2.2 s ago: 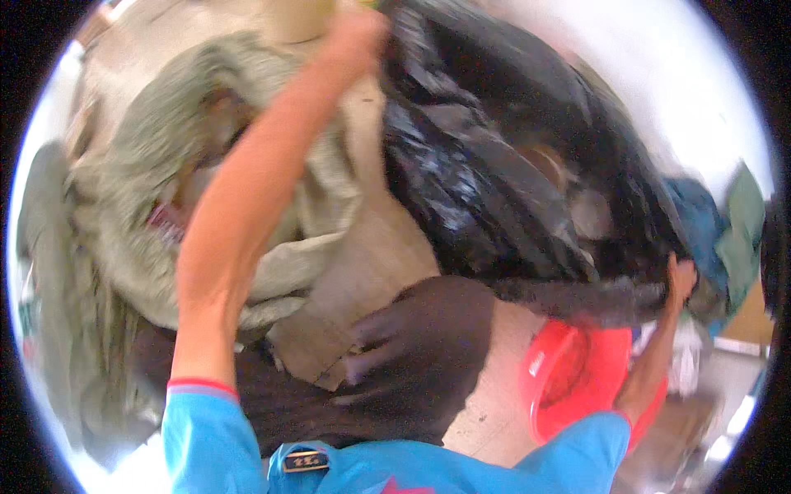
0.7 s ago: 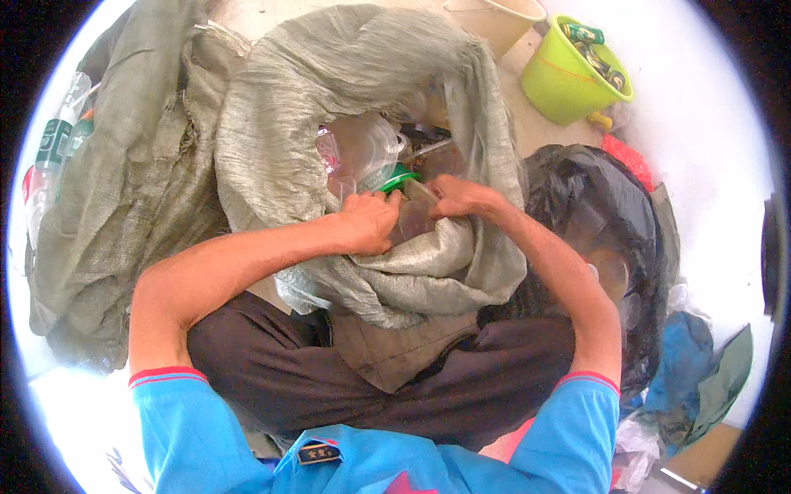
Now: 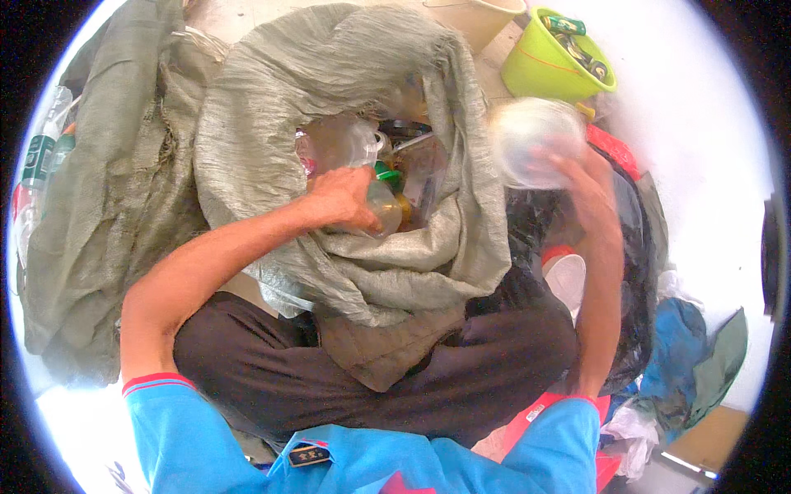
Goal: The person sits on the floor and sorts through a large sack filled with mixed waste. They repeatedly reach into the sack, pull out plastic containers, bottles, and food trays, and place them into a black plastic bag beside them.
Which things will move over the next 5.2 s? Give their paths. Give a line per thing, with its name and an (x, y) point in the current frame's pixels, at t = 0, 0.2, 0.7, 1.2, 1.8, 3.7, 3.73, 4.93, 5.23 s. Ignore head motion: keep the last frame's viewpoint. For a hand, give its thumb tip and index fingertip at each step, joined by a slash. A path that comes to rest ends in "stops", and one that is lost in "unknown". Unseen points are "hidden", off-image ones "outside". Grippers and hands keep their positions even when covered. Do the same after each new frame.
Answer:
round clear plastic tub: (538, 143) (623, 238) hidden hidden hidden hidden hidden hidden hidden
clear plastic cup: (378, 207) (380, 194) (459, 174) (612, 260) hidden hidden hidden hidden hidden
yellow and white drink can: (398, 210) (398, 210) (398, 210) (398, 210) (398, 210) (398, 202) (401, 198) (600, 50) (584, 51)
left hand: (376, 227)/(367, 179) (379, 208)/(370, 157) (440, 195)/(448, 130) (374, 181)/(369, 147) (336, 185)/(357, 133) (394, 230)/(383, 189) (397, 229)/(384, 187) (385, 190)/(380, 168) (376, 196)/(380, 167)
right hand: (559, 168)/(547, 149) (630, 255)/(624, 245) (517, 235)/(526, 172) (612, 263)/(628, 251) (395, 193)/(385, 173) (454, 194)/(458, 161) (449, 190)/(454, 154) (640, 63)/(638, 83) (554, 84)/(550, 88)

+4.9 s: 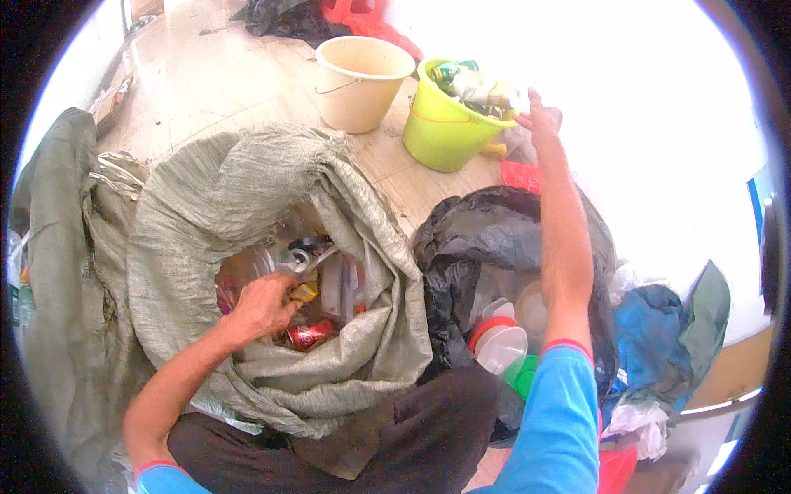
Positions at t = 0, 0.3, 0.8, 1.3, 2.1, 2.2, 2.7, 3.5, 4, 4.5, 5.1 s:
black round lid with white lettering: (311, 246) (311, 246) (318, 253) (324, 259) (297, 280) (297, 280) (267, 239) (96, 441) outside hidden hidden
clear rectangular plastic food trays: hidden hidden hidden (344, 290) (320, 301) (318, 295) (322, 263) (354, 230) (365, 229) (357, 254) (344, 217)
left hand: (299, 307)/(292, 285) (294, 313)/(292, 285) (256, 293)/(248, 265) (241, 263)/(234, 231) (275, 302)/(288, 279) (275, 306)/(285, 287) (248, 250)/(246, 244) unknown
right hand: (529, 89)/(532, 109) (435, 156)/(436, 157) (317, 246)/(304, 227) (350, 267)/(337, 260) (336, 279)/(314, 271) (335, 277)/(311, 265) (341, 265)/(325, 249) (373, 253)/(360, 241) (375, 242)/(366, 226) (366, 253)/(356, 244) (353, 230)/(359, 227)

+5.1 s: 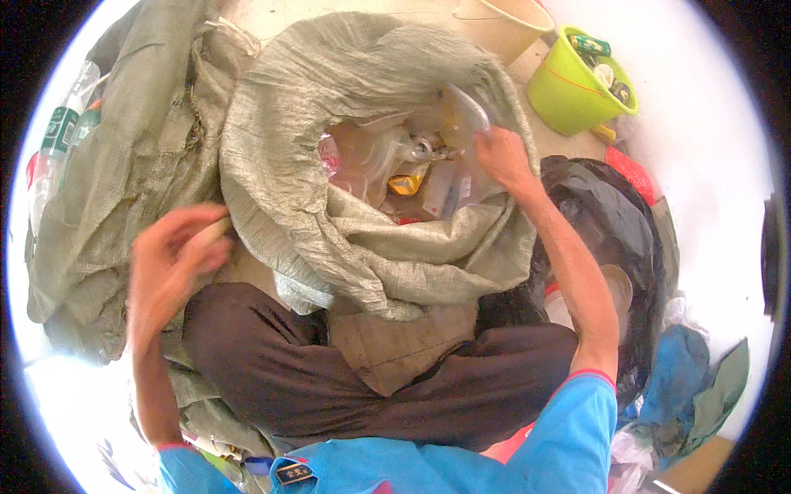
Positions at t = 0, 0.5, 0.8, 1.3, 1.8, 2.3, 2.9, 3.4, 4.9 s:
clear rectangular plastic food trays: (465, 130) (491, 130) (476, 155) (452, 170) (453, 169) (470, 177) (553, 170) (575, 297) hidden
dented yellow and white can: (410, 170) (410, 170) (410, 170) (410, 170) (410, 170) (410, 170) (410, 170) (410, 170) (440, 167)
left hand: (206, 233)/(213, 219) (431, 222)/(422, 207) (444, 220)/(414, 193) (424, 211)/(406, 187) (449, 209)/(435, 167) (484, 231)/(477, 167) (487, 77)/(491, 72) (494, 159)/(490, 147) (465, 142)/(455, 121)
right hand: (479, 139)/(483, 140) (506, 142)/(511, 149) (494, 159)/(498, 169) (461, 173)/(467, 181) (442, 162)/(453, 169) (476, 153)/(473, 159) (595, 193)/(585, 182) (615, 293)/(608, 286) (484, 178)/(478, 171)

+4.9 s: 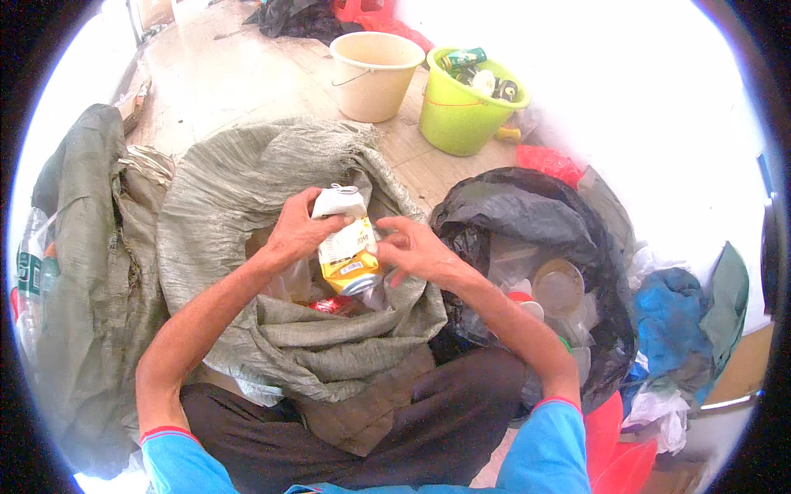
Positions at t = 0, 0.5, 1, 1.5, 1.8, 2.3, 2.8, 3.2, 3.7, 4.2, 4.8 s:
dented yellow and white can: (346, 241) (465, 109) (479, 85) stops
round clear plastic bowl with lid: (289, 253) (289, 253) (289, 253) (289, 253) (286, 252) (279, 248) (293, 261) (317, 253) (313, 234) (279, 288) (278, 284)
left hand: (348, 218)/(338, 199) (344, 220)/(344, 226) (312, 251)/(311, 247) (286, 229)/(276, 220) (263, 234)/(255, 219) (262, 251)/(253, 232) (257, 269)/(267, 249) (260, 267)/(259, 247) (241, 267)/(243, 253) (233, 260)/(238, 241) (233, 253)/(220, 248)
right hand: (370, 246)/(372, 236) (481, 113)/(459, 115) (365, 160)/(360, 171) (323, 253)/(334, 242) (290, 229)/(312, 214) (285, 250)/(304, 237) (292, 274)/(296, 271) (319, 253)/(323, 245) (315, 228)/(319, 229) (288, 284)/(313, 293) (288, 281)/(306, 277)

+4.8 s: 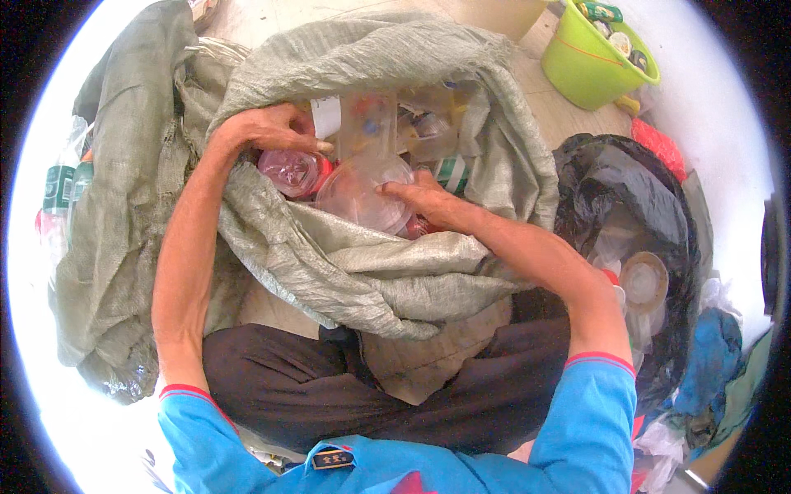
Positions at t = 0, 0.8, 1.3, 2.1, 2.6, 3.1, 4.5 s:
round clear plastic bowl with lid: (366, 195) (342, 209) (415, 173) (678, 287) (640, 295) stops
red plastic drink bottle: (294, 169) (299, 157) (303, 157) (376, 134) (445, 91) hidden hidden
left hand: (320, 153)/(302, 145) (321, 167)/(311, 151) (314, 146)/(309, 139) (309, 67)/(334, 80) (326, 23)/(385, 28) unknown
right hand: (380, 194)/(398, 192) (355, 214)/(363, 211) (429, 174)/(429, 169) (687, 312)/(681, 296) (632, 326)/(636, 325) (654, 263)/(650, 269) (366, 174)/(379, 167)

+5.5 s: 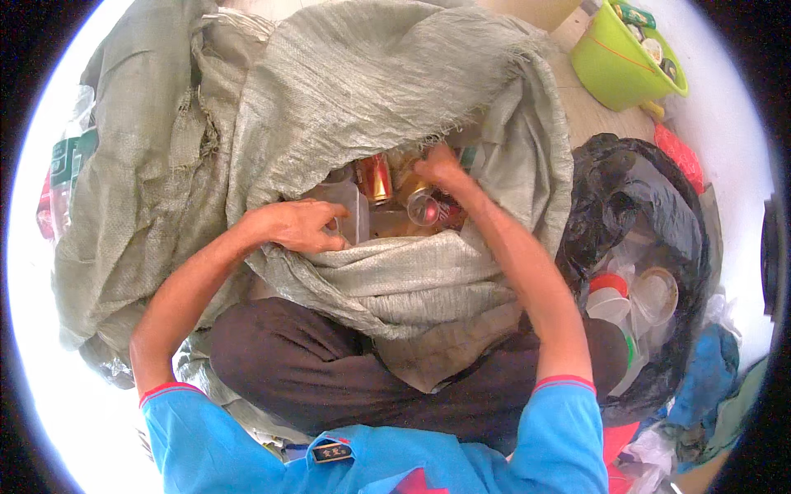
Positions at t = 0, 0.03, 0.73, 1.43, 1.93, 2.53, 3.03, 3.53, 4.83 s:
grey-green woven sack of mixed waste: (402, 170) (402, 170) (402, 170) (402, 170) (402, 170) (396, 176) (377, 150) (388, 150) (403, 177)
clear plastic cup with food scraps: (339, 212) (338, 212) (359, 199) (319, 230) (332, 239) (327, 209) (286, 89) (309, 91) (418, 120)
clear plastic food container: hidden hidden (413, 185) (385, 206) (373, 209) (402, 181) (435, 43) (415, 79) (440, 164)
left hand: (339, 243)/(345, 216) (340, 242)/(345, 214) (331, 230)/(332, 176) (302, 277)/(323, 252) (322, 260)/(335, 240) (303, 203)/(289, 203) (263, 83)/(251, 83) (277, 94)/(267, 108) (384, 113)/(393, 83)
right hand: (404, 172)/(415, 158) (411, 167)/(421, 155) (411, 163)/(411, 169) (401, 179)/(400, 172) (373, 197)/(386, 196) (393, 151)/(392, 145) (448, 26)/(464, 26) (431, 57)/(448, 50) (439, 121)/(440, 117)

